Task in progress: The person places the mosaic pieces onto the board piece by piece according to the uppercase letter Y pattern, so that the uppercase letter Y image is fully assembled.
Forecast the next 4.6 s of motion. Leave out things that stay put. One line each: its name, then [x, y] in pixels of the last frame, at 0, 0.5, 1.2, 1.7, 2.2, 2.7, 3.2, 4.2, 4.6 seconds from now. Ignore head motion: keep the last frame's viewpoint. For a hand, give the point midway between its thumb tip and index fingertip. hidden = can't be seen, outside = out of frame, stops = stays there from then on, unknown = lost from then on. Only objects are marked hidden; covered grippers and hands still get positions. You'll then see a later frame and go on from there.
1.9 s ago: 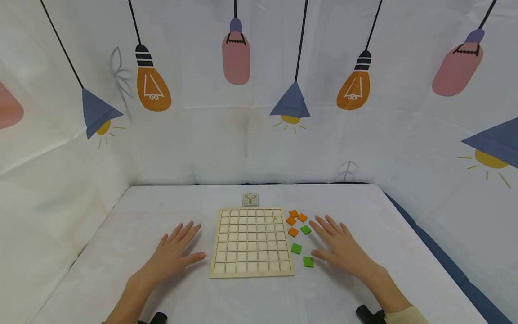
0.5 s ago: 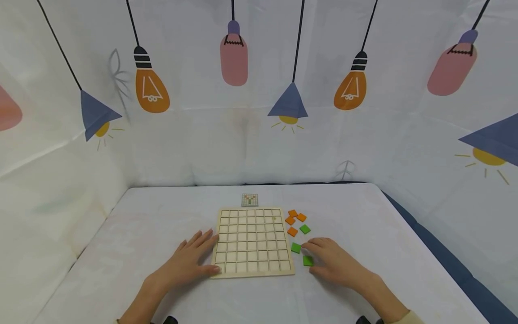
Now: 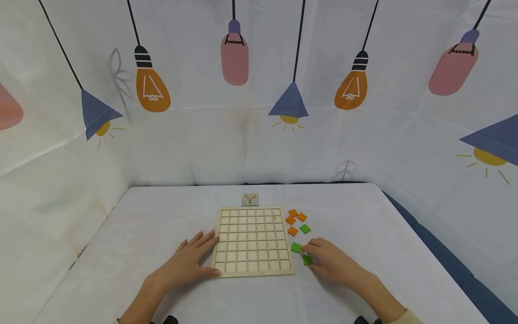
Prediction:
green square mosaic tile: [308, 260] [307, 260] [306, 258] [295, 258] [285, 256] [274, 255] [261, 255] [252, 254] [252, 254]
right hand: [307, 265] [308, 266] [307, 266] [298, 265] [287, 264] [278, 263] [264, 262] [254, 262] [254, 261]

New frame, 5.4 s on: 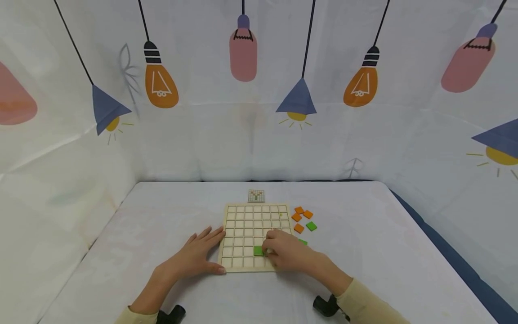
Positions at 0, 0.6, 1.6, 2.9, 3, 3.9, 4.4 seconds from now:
green square mosaic tile: [303, 242] hidden [303, 243] [303, 239] [301, 239] [288, 237] [282, 237]
right hand: [267, 258] [283, 252] [306, 252] [306, 246] [305, 245] [290, 243] [283, 243]

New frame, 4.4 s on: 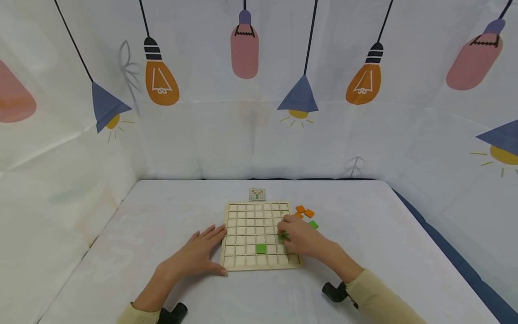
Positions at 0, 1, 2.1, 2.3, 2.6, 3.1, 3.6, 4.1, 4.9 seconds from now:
green square mosaic tile: [283, 237] [271, 238] [261, 239] stops
right hand: [284, 242] [273, 243] [262, 245] [262, 245] [262, 244] [262, 243] [264, 245] [268, 244] [287, 237]

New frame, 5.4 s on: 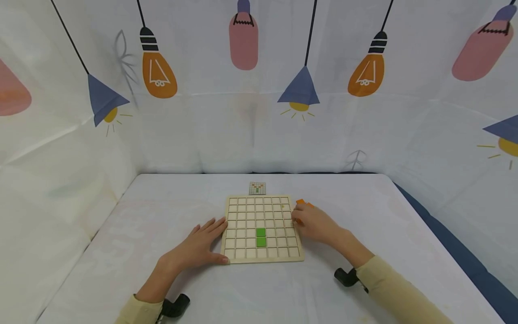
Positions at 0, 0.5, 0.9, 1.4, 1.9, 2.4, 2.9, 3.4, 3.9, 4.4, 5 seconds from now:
green square mosaic tile: [312, 219] [312, 219] [311, 220] [316, 220] [317, 220] [316, 221] [312, 220] [305, 219] [297, 220] [287, 221] [277, 222]
right hand: [298, 228] [306, 226] [309, 226] [314, 226] [317, 226] [317, 226] [314, 226] [307, 224] [299, 225] [288, 225] [278, 226]

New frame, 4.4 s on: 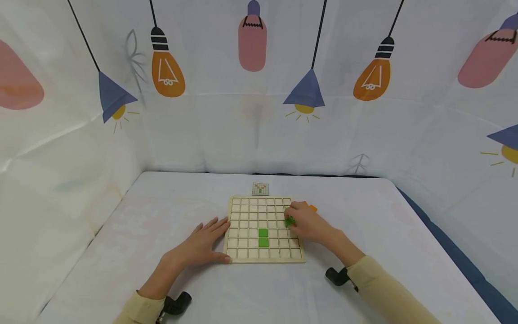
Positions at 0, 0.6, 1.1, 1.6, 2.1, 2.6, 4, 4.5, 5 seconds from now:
green square mosaic tile: [290, 221] [281, 222] [272, 224] [266, 224] stops
right hand: [291, 226] [281, 226] [273, 228] [267, 229] [263, 228] [265, 228] [293, 216] [300, 219] [303, 223]

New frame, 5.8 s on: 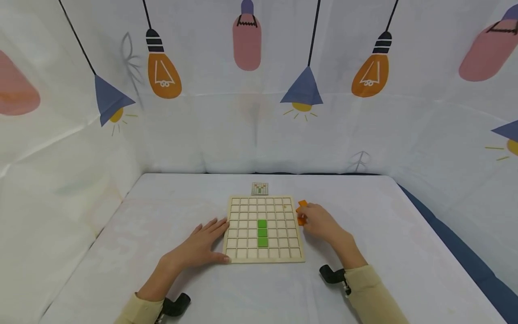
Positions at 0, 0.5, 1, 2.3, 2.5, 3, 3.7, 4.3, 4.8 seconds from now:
orange square mosaic tile: [301, 221] [302, 221] [302, 220] [286, 215] [283, 215] [275, 215] [261, 211] [254, 210] [247, 209]
right hand: [305, 224] [305, 224] [305, 225] [290, 219] [286, 219] [278, 218] [264, 216] [254, 214] [248, 213]

